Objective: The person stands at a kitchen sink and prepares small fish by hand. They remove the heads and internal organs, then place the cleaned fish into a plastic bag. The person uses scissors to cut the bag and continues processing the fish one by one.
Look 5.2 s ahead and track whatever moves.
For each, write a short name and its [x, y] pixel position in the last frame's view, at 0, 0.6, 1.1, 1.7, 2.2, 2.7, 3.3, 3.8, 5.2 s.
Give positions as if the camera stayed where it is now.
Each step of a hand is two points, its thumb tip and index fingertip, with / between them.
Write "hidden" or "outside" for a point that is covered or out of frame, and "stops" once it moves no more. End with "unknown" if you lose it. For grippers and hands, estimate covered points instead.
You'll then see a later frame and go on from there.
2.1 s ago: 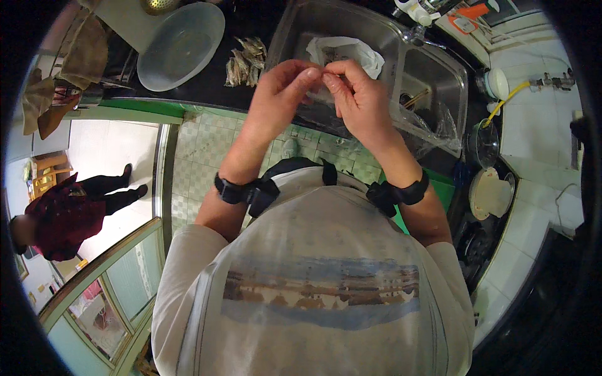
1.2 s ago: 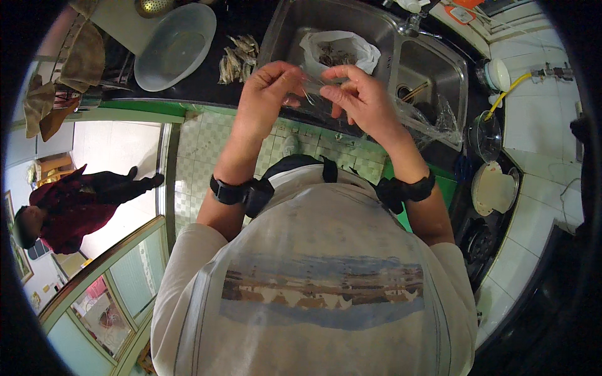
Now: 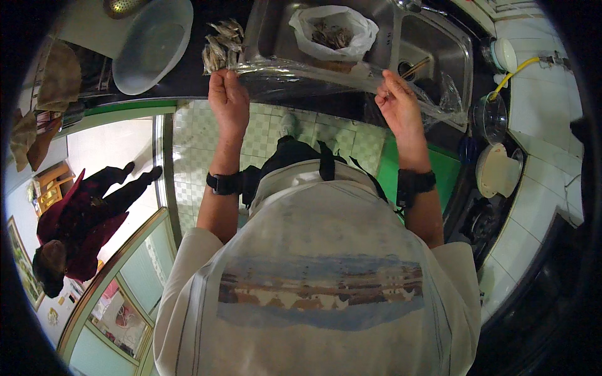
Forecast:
clear plastic wrap sheet: [327, 81] [331, 86] [336, 87] [334, 93] [338, 95] [339, 95] [341, 97] [357, 93] [357, 93]
left hand: [230, 72]/[237, 79] [232, 81]/[237, 85] [241, 80]/[246, 83] [245, 85]/[247, 87] [261, 84]/[255, 85] [264, 83]/[253, 87] [251, 94]/[252, 87] [247, 118]/[255, 109] [300, 48]/[303, 48]
right hand: [390, 82]/[384, 73] [387, 81]/[383, 77] [388, 73]/[386, 69] [381, 90]/[379, 87] [373, 99]/[373, 94] [371, 104]/[372, 99] [371, 100]/[370, 94] [323, 96]/[319, 89] [338, 37]/[339, 41]

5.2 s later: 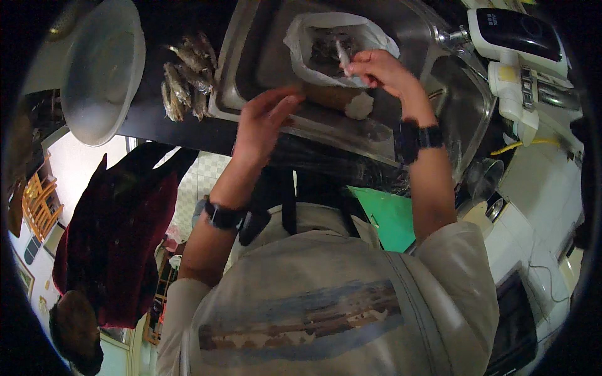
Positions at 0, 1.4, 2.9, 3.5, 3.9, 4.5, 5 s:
small silver fish: [343, 56] [293, 92] [276, 94] [301, 79] [306, 69] [330, 68] [324, 74]
few small silver fish: hidden [342, 45] hidden [347, 52] [351, 64] [358, 54] [349, 56]
left hand: [293, 100]/[297, 92] [291, 89]/[299, 85] [279, 91]/[286, 85] [305, 78]/[309, 74] [313, 71]/[317, 68] [339, 79]/[346, 77] [321, 73]/[336, 66]
right hand: [347, 70]/[347, 74] [346, 54]/[346, 57] [324, 40]/[325, 35] [358, 43]/[349, 45] [362, 53]/[357, 60] [358, 55]/[349, 55] [360, 53]/[356, 48]

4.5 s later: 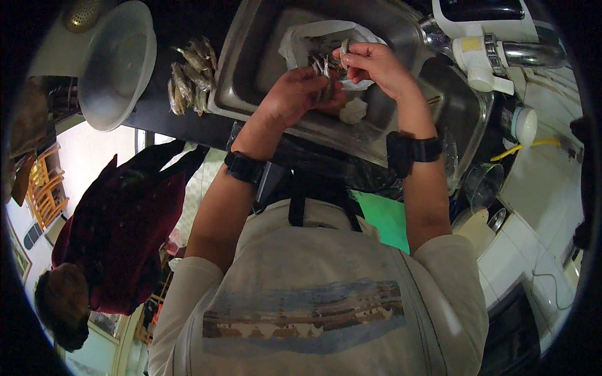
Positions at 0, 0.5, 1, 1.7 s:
small silver fish: [317, 70] [312, 75] [317, 99] [259, 153]
few small silver fish: [343, 56] [339, 61] [323, 98] [262, 148]
left hand: [325, 79]/[333, 78] [309, 74]/[324, 69] [324, 104]/[332, 95] [251, 152]/[256, 150]
right hand: [342, 57]/[335, 58] [349, 58]/[346, 54] [325, 98]/[329, 96] [264, 155]/[269, 150]

